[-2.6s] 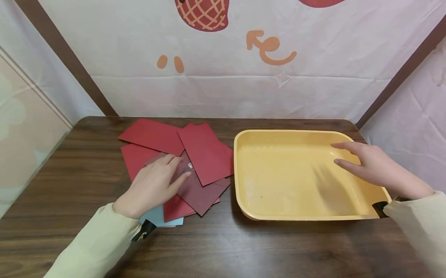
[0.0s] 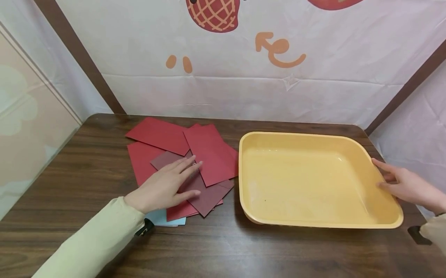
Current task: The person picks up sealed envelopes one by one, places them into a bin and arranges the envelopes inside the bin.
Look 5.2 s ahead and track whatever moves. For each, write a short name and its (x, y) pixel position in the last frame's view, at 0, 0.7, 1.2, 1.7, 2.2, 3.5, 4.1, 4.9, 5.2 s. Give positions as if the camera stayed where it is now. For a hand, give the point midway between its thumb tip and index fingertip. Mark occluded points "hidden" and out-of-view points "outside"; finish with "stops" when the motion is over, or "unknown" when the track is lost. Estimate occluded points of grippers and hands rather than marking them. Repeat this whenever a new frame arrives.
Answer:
plain red envelope: (210, 154) (210, 154) (200, 159) (194, 163) (195, 163) (190, 166) stops
left hand: (191, 178) (201, 166) (199, 174) (195, 174) (173, 159) (153, 163) (156, 167) (152, 160) (147, 157)

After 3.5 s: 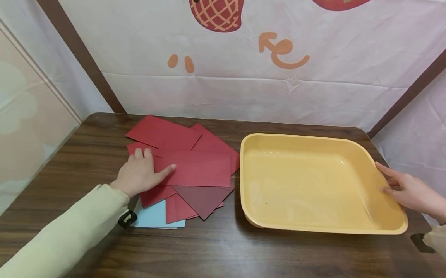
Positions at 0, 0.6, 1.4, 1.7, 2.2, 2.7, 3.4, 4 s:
plain red envelope: (191, 168) (191, 168) (190, 167) (189, 166) (186, 161) (189, 151) (229, 153) (264, 159)
left hand: (153, 164) (156, 167) (152, 161) (147, 157) (139, 149) (140, 142) (179, 137) (217, 146)

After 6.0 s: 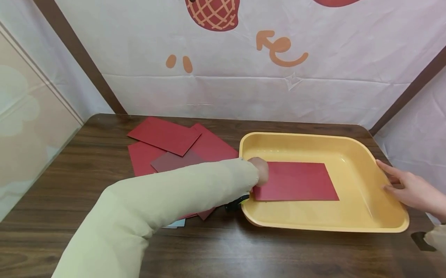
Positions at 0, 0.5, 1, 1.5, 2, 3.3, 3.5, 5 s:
maroon envelope with foil emblem: (176, 162) (176, 162) (176, 162) (176, 162) (195, 182) (186, 179) stops
left hand: (252, 180) (254, 179) (243, 163) (208, 160) (185, 174) (183, 185) (183, 184) (153, 176)

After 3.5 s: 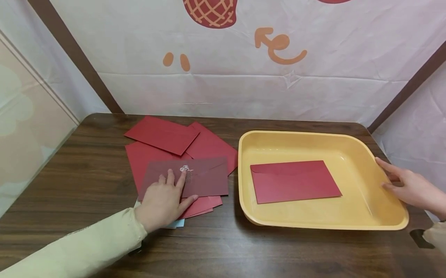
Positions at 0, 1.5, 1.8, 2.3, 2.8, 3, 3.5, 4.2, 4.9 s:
maroon envelope with foil emblem: (185, 178) (185, 178) (185, 178) (186, 178) (187, 172) (185, 163) (210, 159) (247, 153) (290, 162)
left hand: (182, 184) (151, 176) (151, 176) (146, 172) (139, 157) (134, 149) unknown

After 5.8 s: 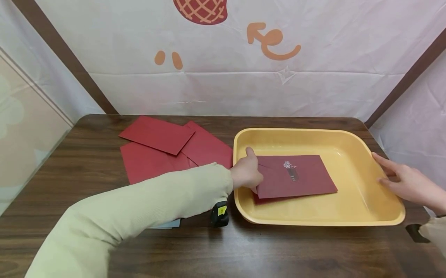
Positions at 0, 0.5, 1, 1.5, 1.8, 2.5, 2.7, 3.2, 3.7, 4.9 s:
plain red envelope: (157, 135) (157, 135) (157, 135) (157, 135) (157, 135) (157, 135) (157, 135) (157, 135) (155, 136) (159, 152)
left hand: (245, 163) (249, 167) (248, 166) (246, 156) (234, 154) (195, 167) (184, 167) (160, 151) (156, 141) (166, 165)

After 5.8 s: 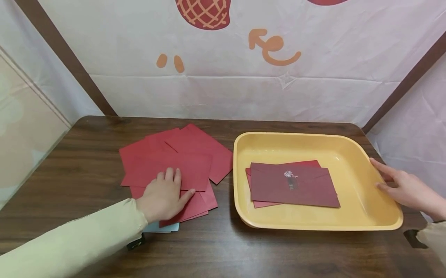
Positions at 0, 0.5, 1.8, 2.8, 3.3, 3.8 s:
plain red envelope: (169, 170) (169, 170) (169, 170) hidden hidden (180, 163)
left hand: (175, 182) (148, 167) (134, 164) unknown

